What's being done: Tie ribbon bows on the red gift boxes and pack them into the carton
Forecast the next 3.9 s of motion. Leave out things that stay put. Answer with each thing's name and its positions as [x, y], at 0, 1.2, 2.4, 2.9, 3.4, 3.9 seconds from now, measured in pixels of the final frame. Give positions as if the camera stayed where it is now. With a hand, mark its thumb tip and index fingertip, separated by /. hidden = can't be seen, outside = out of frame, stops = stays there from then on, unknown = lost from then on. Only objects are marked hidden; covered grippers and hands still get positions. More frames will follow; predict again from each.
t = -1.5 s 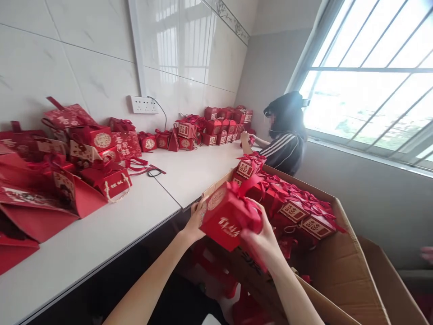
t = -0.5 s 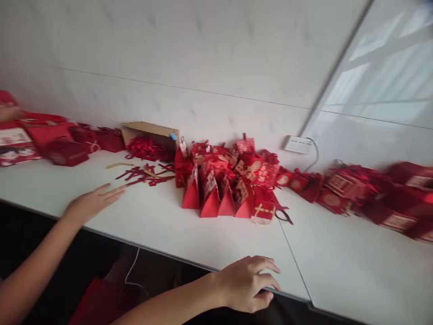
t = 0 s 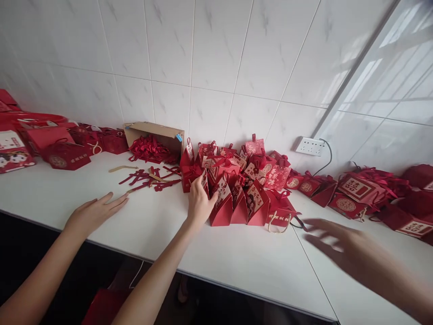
red triangular gift box with white flap: [204, 190] [236, 253] stops
left hand: [137, 202]/[141, 192] [235, 242]/[237, 218] [248, 231]/[257, 230] [246, 232]/[256, 236] [243, 236]/[264, 224] [241, 236]/[263, 223]

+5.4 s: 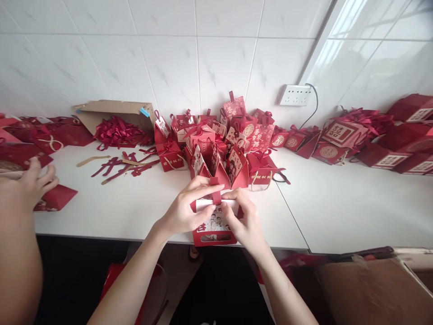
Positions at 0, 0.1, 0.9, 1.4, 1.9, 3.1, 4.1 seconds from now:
left hand: [212, 204]/[226, 186] [212, 204]/[226, 187] [210, 203]/[229, 189] [213, 202]/[224, 186] [214, 204]/[204, 172] [215, 202]/[223, 187] [213, 205]/[211, 202]

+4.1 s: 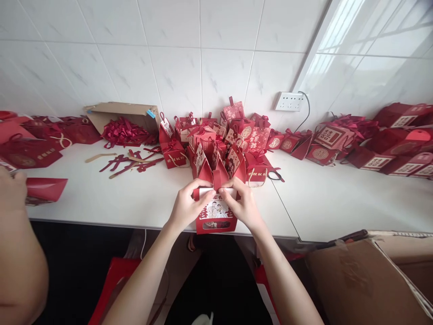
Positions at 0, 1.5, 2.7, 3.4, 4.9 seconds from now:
left hand: [213, 194]/[211, 192] [214, 192]/[214, 193] [217, 197]/[212, 200] [220, 193]/[218, 196] [225, 192]/[225, 194]
right hand: [220, 191]/[221, 195] [222, 193]/[222, 196] [224, 194]/[223, 200] [228, 192]/[226, 197] [231, 193]/[230, 194]

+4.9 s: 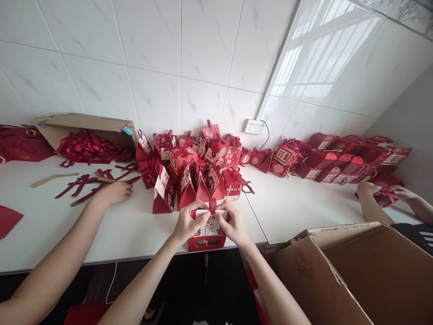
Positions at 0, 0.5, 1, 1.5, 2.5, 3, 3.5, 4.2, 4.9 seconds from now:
red triangular gift box with white flap: [207, 228] [216, 224] [285, 247] outside hidden hidden hidden hidden hidden
red triangular gift box with couple illustration: [216, 183] [216, 183] [216, 183] [216, 183] [216, 183] [216, 183] [216, 183] [227, 221] [227, 216]
left hand: [210, 212]/[210, 214] [204, 240]/[197, 210] [279, 243]/[274, 209] [366, 242]/[360, 240] [342, 300]/[326, 277] unknown
right hand: [215, 212]/[215, 213] [232, 218]/[233, 212] [316, 253]/[304, 246] outside unknown

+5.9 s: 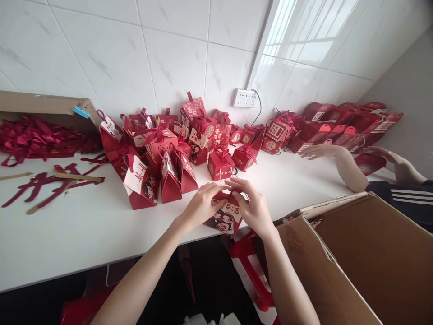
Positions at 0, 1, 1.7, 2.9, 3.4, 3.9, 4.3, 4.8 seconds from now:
red triangular gift box with couple illustration: [226, 214] [213, 208] [217, 211] [219, 204] [192, 218] stops
left hand: [226, 197]/[231, 188] [224, 194]/[222, 195] [222, 190]/[218, 198] [221, 196]/[216, 193] [187, 206]/[194, 197] [188, 206]/[194, 194] [188, 205]/[195, 195] [190, 204]/[188, 190]
right hand: [236, 191]/[228, 179] [223, 191]/[220, 188] [227, 196]/[224, 199] unknown

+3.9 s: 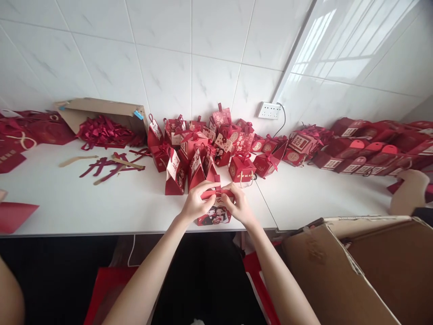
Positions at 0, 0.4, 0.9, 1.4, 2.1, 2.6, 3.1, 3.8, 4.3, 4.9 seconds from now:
red triangular gift box with couple illustration: [214, 209] [213, 207] [215, 205] [214, 205] [213, 207] [246, 207] [270, 215] hidden hidden hidden
left hand: [214, 194]/[221, 184] [215, 193]/[221, 185] [216, 193]/[216, 181] [215, 192]/[210, 190] [128, 203]/[135, 197] [243, 226]/[223, 185] [256, 189]/[255, 182] [341, 285]/[348, 254] [349, 283]/[354, 257] [247, 222]/[253, 219]
right hand: [223, 194]/[223, 196] [223, 193]/[222, 196] [223, 192]/[221, 196] [222, 193]/[223, 196] [222, 194]/[222, 193] [259, 196]/[254, 192] [287, 224]/[276, 220] unknown

